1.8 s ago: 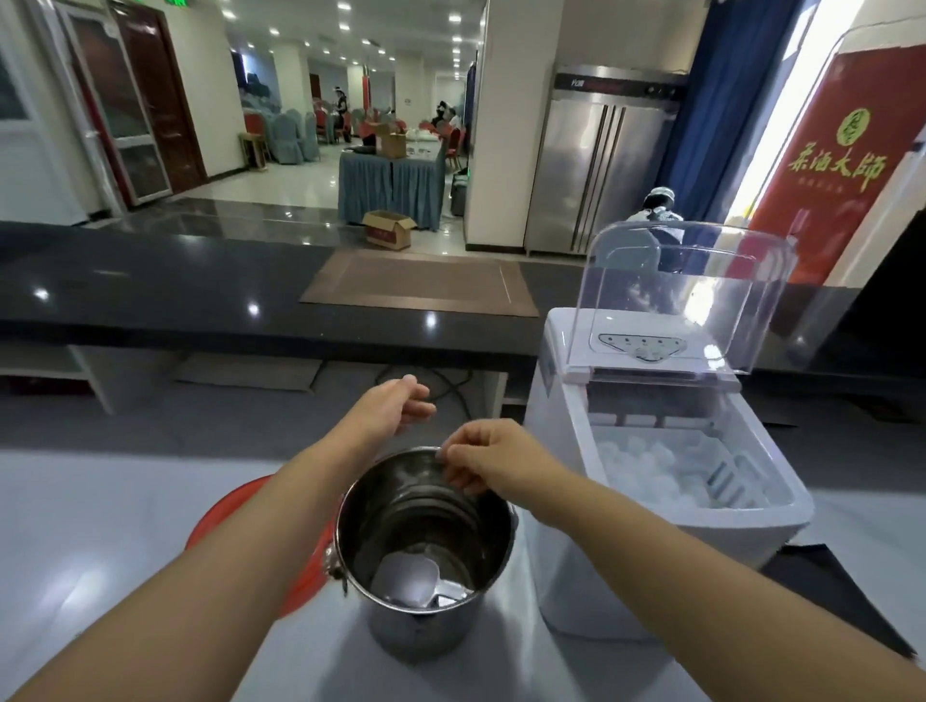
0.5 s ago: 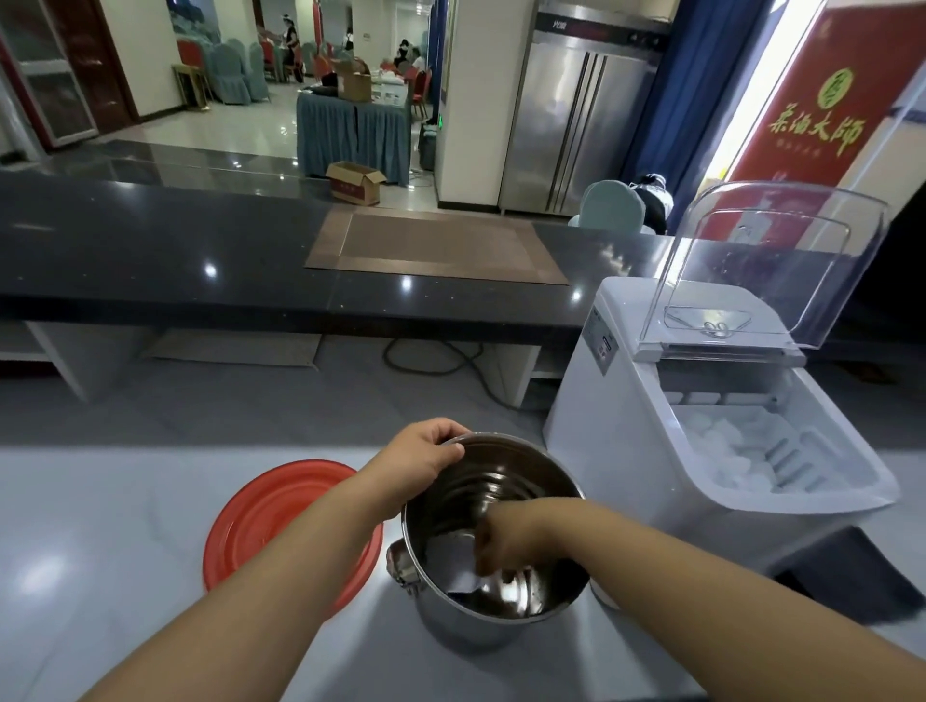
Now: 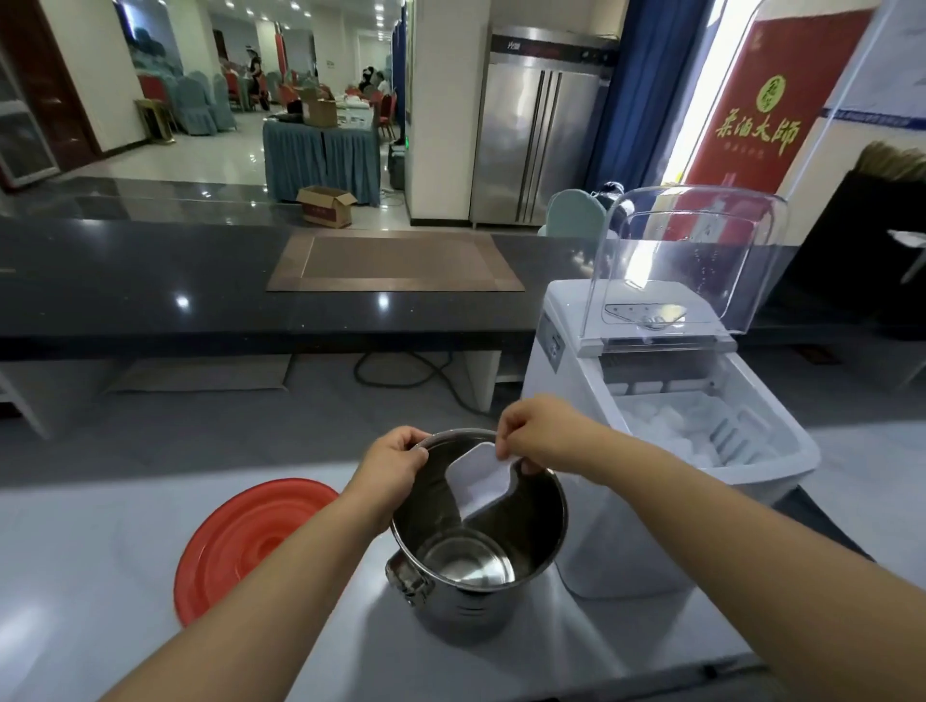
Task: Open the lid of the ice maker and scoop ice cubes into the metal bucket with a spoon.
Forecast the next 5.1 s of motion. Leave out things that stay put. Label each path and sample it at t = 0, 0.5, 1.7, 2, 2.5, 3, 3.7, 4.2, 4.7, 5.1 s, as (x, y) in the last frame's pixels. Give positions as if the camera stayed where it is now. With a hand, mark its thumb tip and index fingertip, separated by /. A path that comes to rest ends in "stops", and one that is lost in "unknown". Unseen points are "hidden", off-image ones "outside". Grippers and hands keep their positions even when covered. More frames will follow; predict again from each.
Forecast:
white plastic ice scoop: (480, 479) (544, 400) (745, 381) (778, 395) (750, 407) (731, 412) (691, 434) (680, 437) (675, 416) (686, 407)
stainless steel bucket: (476, 527) (501, 533) stops
left hand: (422, 453)/(439, 447) (435, 470)/(454, 462) (536, 401)/(523, 390) (594, 377)/(586, 367) (600, 380)/(573, 347) stops
right hand: (500, 448)/(497, 454) (588, 364)/(581, 372) (757, 365)/(763, 362) (780, 365)/(769, 369) (746, 361)/(742, 375) (750, 368)/(735, 385) (709, 405)/(691, 419) (711, 407)/(686, 419) (717, 390)/(680, 388) (723, 390)/(691, 393)

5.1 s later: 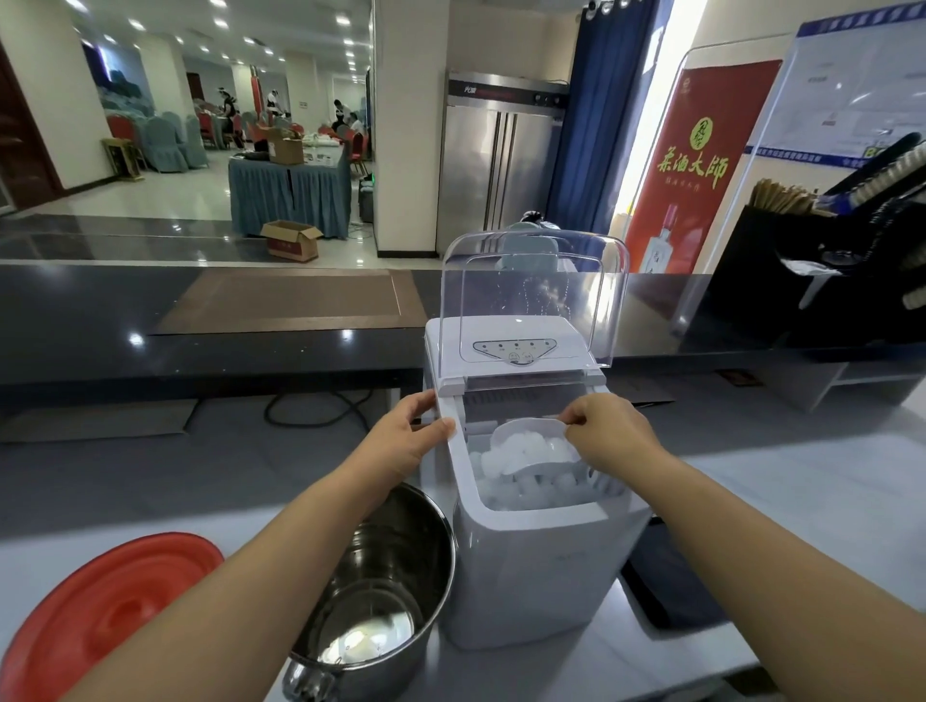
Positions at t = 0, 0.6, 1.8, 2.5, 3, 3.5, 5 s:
white plastic ice scoop: (532, 446) (507, 445) (318, 579) (379, 489) (555, 427) (553, 450) (538, 482)
left hand: (454, 418)/(439, 389) (419, 419)/(421, 412) (305, 503)/(313, 501) (344, 452)/(351, 451) (436, 406)/(431, 399) (455, 404)/(435, 371) (453, 402)/(437, 367)
right hand: (578, 425)/(551, 429) (561, 430)/(536, 439) (355, 526)/(350, 525) (403, 448)/(403, 446) (583, 403)/(579, 409) (561, 407)/(559, 404) (549, 446)/(545, 452)

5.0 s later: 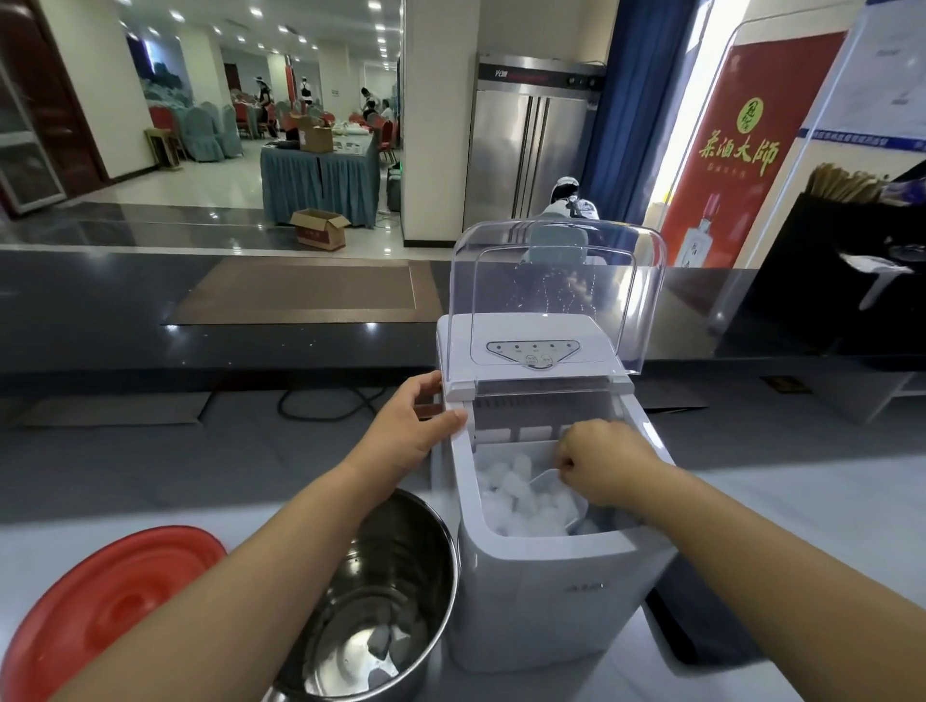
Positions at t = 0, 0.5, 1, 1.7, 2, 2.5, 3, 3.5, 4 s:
white plastic ice scoop: (554, 499) (546, 499) (543, 476) (540, 450) (464, 449) (334, 516) (305, 591) (325, 596) (368, 540)
left hand: (462, 409)/(447, 369) (463, 407)/(449, 370) (463, 407)/(451, 376) (405, 422)/(414, 408) (359, 425)/(369, 419) (293, 441)/(300, 435) (306, 490)/(317, 480) (315, 496)/(328, 483) (355, 465)/(362, 455)
right hand: (568, 460)/(563, 467) (572, 459)/(561, 467) (590, 438)/(571, 444) (591, 430)/(569, 447) (522, 428)/(498, 446) (399, 504)/(387, 512) (361, 571)/(355, 579) (377, 560)/(373, 553) (423, 495)/(420, 500)

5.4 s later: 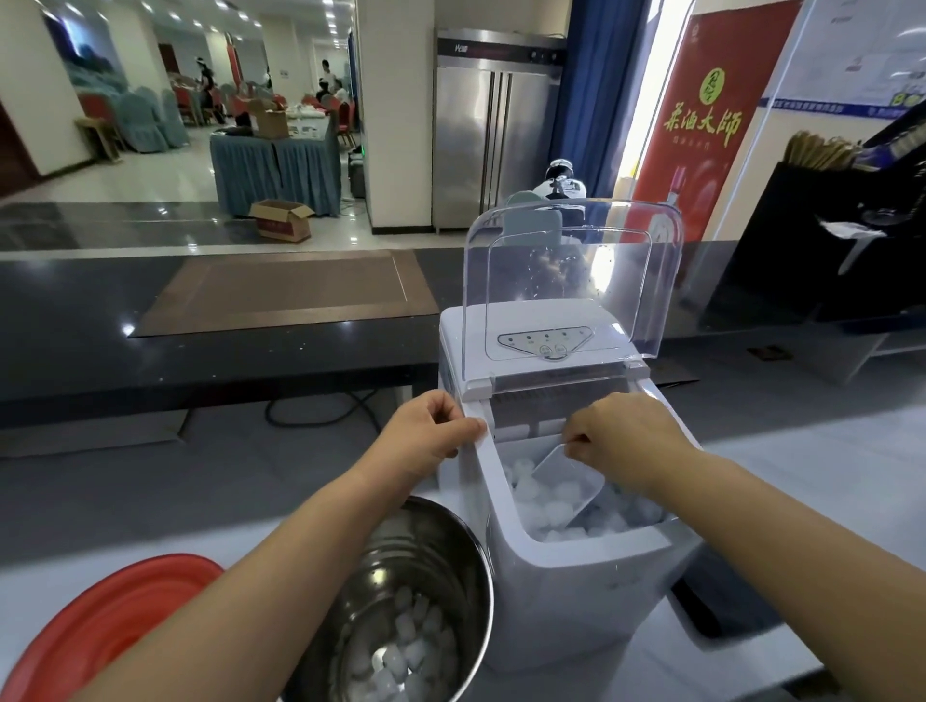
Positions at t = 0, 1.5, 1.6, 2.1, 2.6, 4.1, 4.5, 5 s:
white plastic ice scoop: (561, 488) (571, 468) (570, 465) (514, 463) (386, 546) (397, 523) (538, 430) (598, 469)
left hand: (483, 423)/(460, 427) (481, 422)/(460, 432) (481, 420)/(461, 431) (404, 438)/(402, 442) (331, 474)/(329, 476) (366, 461)/(374, 455) (436, 446)/(439, 444) (482, 425)/(457, 437)
right hand: (563, 434)/(566, 438) (605, 441)/(593, 456) (606, 441)/(593, 455) (551, 447)/(536, 452) (442, 534)/(421, 554) (443, 466)/(440, 460) (593, 406)/(578, 420) (632, 423)/(606, 420)

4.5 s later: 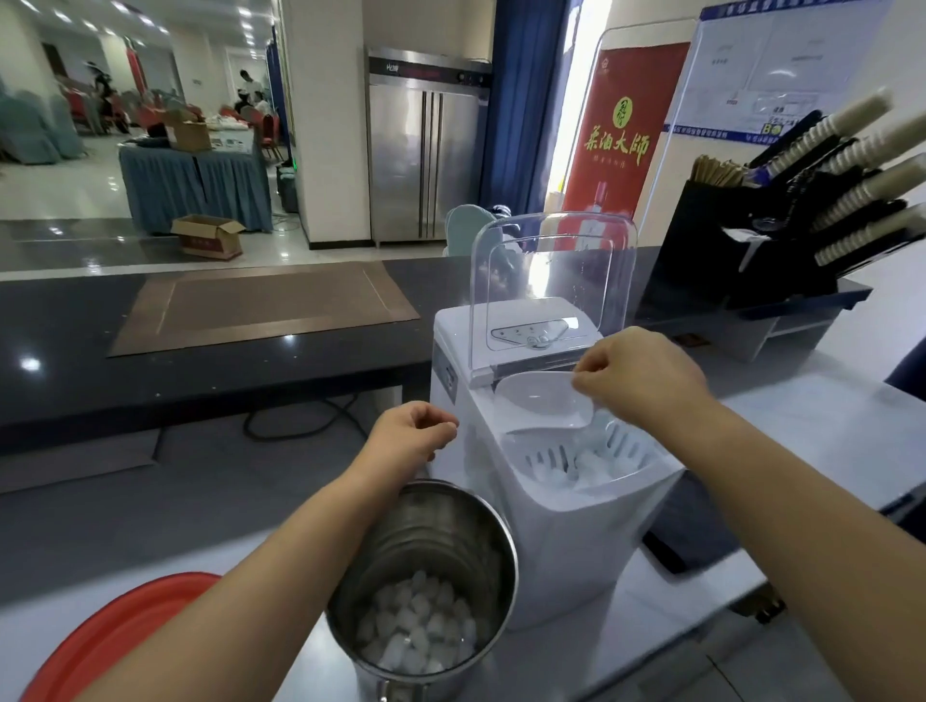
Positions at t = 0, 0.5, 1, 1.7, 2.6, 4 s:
white plastic ice scoop: (544, 401) (585, 435) (554, 462) (549, 464) (566, 441) (389, 556)
left hand: (453, 426)/(456, 425) (490, 405)/(470, 417) (488, 405)/(472, 417) (488, 405)/(474, 419) (487, 405)/(475, 422) (368, 493)/(379, 494)
right hand: (587, 377)/(576, 389) (609, 394)/(587, 394) (570, 430)/(560, 435) (570, 445)/(566, 452) (600, 432)/(597, 436) (450, 525)/(440, 523)

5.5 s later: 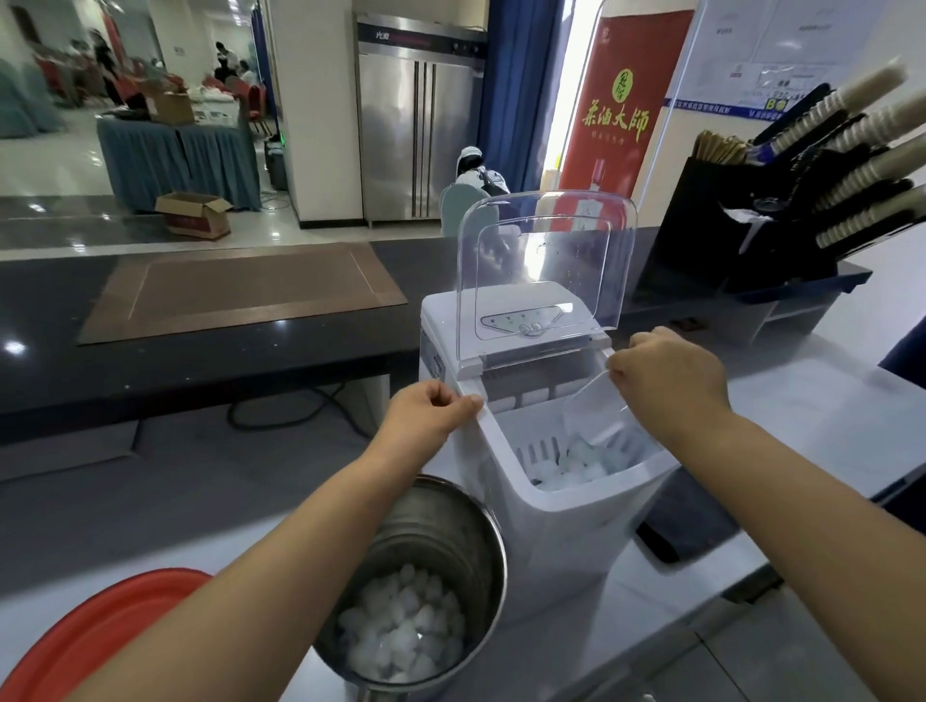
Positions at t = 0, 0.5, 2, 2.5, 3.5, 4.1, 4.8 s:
white plastic ice scoop: (596, 410) (594, 431) (596, 445) (599, 447) (553, 454) (554, 435) (554, 418)
left hand: (478, 396)/(456, 413) (481, 393)/(454, 404) (480, 394)/(457, 408) (480, 395)/(458, 407) (479, 396)/(456, 408) (479, 394)/(459, 411) (443, 377)/(449, 419)
right hand: (623, 368)/(614, 372) (601, 390)/(583, 393) (620, 395)/(607, 404) (626, 404)/(613, 410) (584, 424)/(584, 434) (592, 412)/(585, 423) (594, 402)/(584, 404)

